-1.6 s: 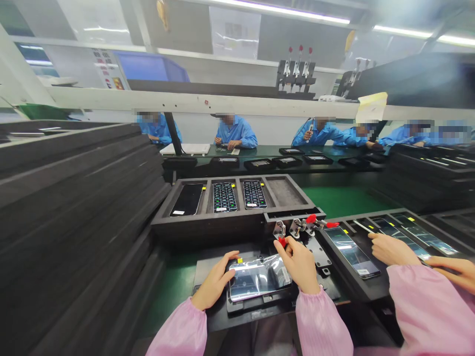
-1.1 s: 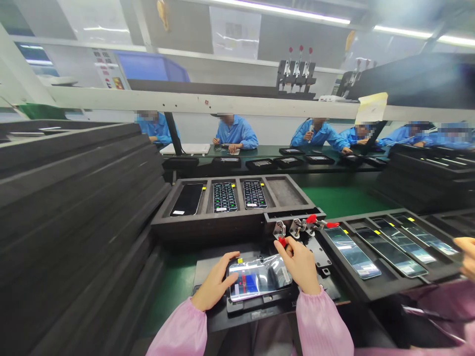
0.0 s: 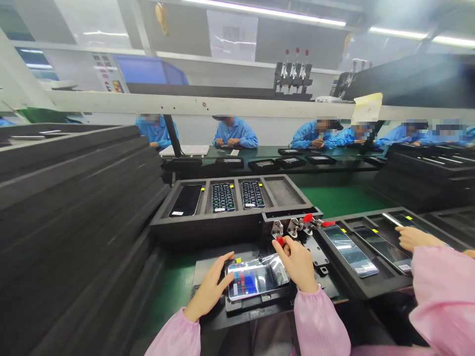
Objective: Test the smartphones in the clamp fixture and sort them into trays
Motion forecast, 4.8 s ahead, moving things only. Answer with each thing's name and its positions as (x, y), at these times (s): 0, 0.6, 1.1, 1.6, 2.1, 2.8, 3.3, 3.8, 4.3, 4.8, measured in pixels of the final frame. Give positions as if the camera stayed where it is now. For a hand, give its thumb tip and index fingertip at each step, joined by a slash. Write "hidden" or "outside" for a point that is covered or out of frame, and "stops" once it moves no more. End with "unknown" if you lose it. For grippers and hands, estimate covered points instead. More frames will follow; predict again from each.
left hand: (232, 273)/(234, 254) (234, 281)/(234, 255) (249, 307)/(246, 262) (257, 311)/(253, 274) (257, 305)/(250, 282) (250, 302)/(245, 269) (238, 296)/(236, 265) (229, 274)/(232, 254) (230, 266)/(233, 249) (229, 266)/(232, 249)

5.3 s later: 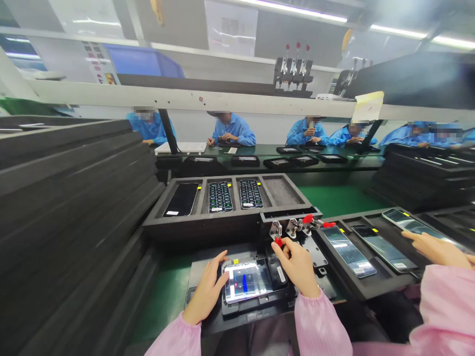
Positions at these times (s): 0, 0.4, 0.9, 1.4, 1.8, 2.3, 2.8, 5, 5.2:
smartphone with yellow tab: (251, 280) (251, 280) (251, 281) (251, 280) (250, 280) (250, 280) (250, 281) (263, 277) (263, 278)
black sliding phone holder: (255, 295) (255, 295) (255, 295) (255, 295) (255, 295) (255, 295) (255, 295) (268, 290) (268, 291)
red-handled toggle clamp: (278, 239) (278, 239) (278, 240) (278, 240) (278, 239) (278, 240) (279, 240) (281, 214) (281, 214)
red-handled toggle clamp: (306, 221) (306, 221) (306, 221) (306, 221) (306, 221) (306, 221) (306, 221) hidden (295, 237)
left hand: (226, 270)/(227, 253) (226, 270)/(227, 253) (226, 271)/(227, 253) (227, 271)/(227, 253) (227, 271)/(227, 253) (227, 272)/(228, 253) (236, 323)/(232, 260) (250, 309)/(251, 264) (251, 307)/(252, 263)
right hand: (274, 244)/(280, 252) (284, 246)/(287, 237) (409, 255)/(381, 246) (279, 245)/(280, 252) stops

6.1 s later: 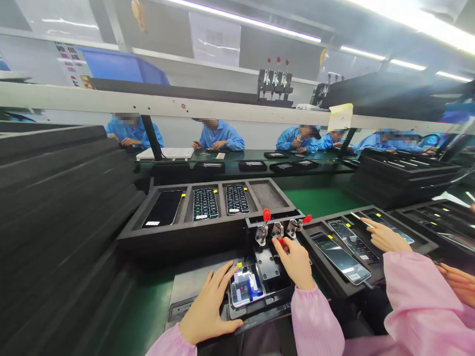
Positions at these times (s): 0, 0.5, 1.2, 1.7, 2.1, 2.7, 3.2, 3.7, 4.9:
smartphone with yellow tab: (250, 286) (250, 285) (250, 285) (271, 281) stops
black sliding phone holder: (256, 299) (256, 298) (256, 298) (276, 292) stops
red-handled toggle clamp: (281, 239) (281, 240) (288, 245) (288, 224) stops
red-handled toggle clamp: (306, 221) (306, 221) (306, 221) (309, 218) (298, 236) stops
left hand: (236, 320)/(239, 268) (236, 320)/(240, 267) (234, 319)/(236, 265) (255, 310)/(254, 263) (254, 309)/(255, 271) (254, 310)/(255, 263) stops
right hand: (275, 241)/(283, 253) (274, 240)/(283, 253) (280, 244)/(290, 260) (311, 227)/(302, 224) (289, 271)/(297, 244) (305, 243)/(304, 236) (350, 239)/(336, 246) (289, 238)/(293, 232) (291, 239)/(291, 249)

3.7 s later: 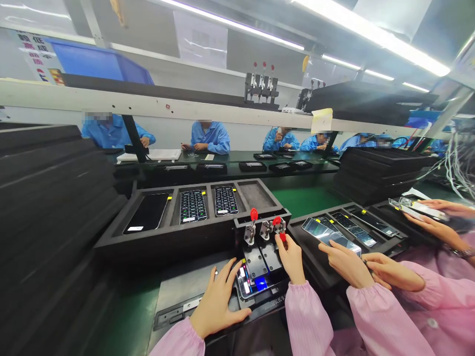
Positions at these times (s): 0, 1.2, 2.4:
smartphone with yellow tab: (259, 279) (260, 280) (174, 313)
black sliding phone holder: (263, 289) (265, 290) (174, 328)
red-handled toggle clamp: (282, 235) (282, 235) (291, 219)
left hand: (245, 310)/(243, 262) (246, 310)/(243, 262) (111, 321)/(128, 288)
right hand: (277, 236)/(281, 230) (278, 237)/(278, 247) (220, 278)/(211, 276)

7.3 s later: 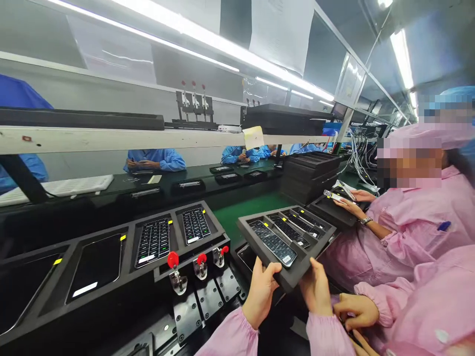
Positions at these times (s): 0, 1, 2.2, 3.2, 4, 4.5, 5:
smartphone with yellow tab: (272, 242) outside outside outside outside outside outside
black foam tray of phones: (287, 237) (85, 254) (70, 264) (65, 279) stops
left hand: (280, 264)/(275, 253) outside outside unknown
right hand: (310, 256)/(301, 252) (213, 211)/(214, 206) (83, 299)/(91, 279) outside outside outside/(81, 320) (142, 285)/(150, 254)

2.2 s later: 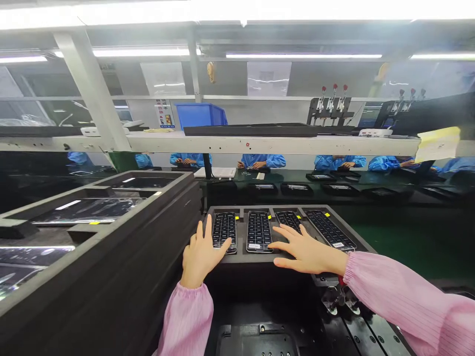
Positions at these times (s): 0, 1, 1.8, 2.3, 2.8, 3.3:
smartphone with yellow tab: (224, 230) (225, 225) outside outside outside outside
black foam tray of phones: (281, 235) (282, 246) stops
black sliding phone holder: (256, 344) (256, 344) (256, 344) outside outside outside
red-handled toggle clamp: (329, 294) (329, 294) (329, 294) (329, 294) (342, 275) (335, 307)
left hand: (226, 237)/(209, 216) outside (230, 324)/(238, 321) (243, 328)/(246, 333) (284, 335)/(286, 348) (279, 339)/(282, 324)
right hand: (279, 264)/(270, 247) (211, 215)/(227, 207) outside/(247, 319) (297, 332)/(296, 286) (332, 285)/(333, 256) outside/(340, 331)

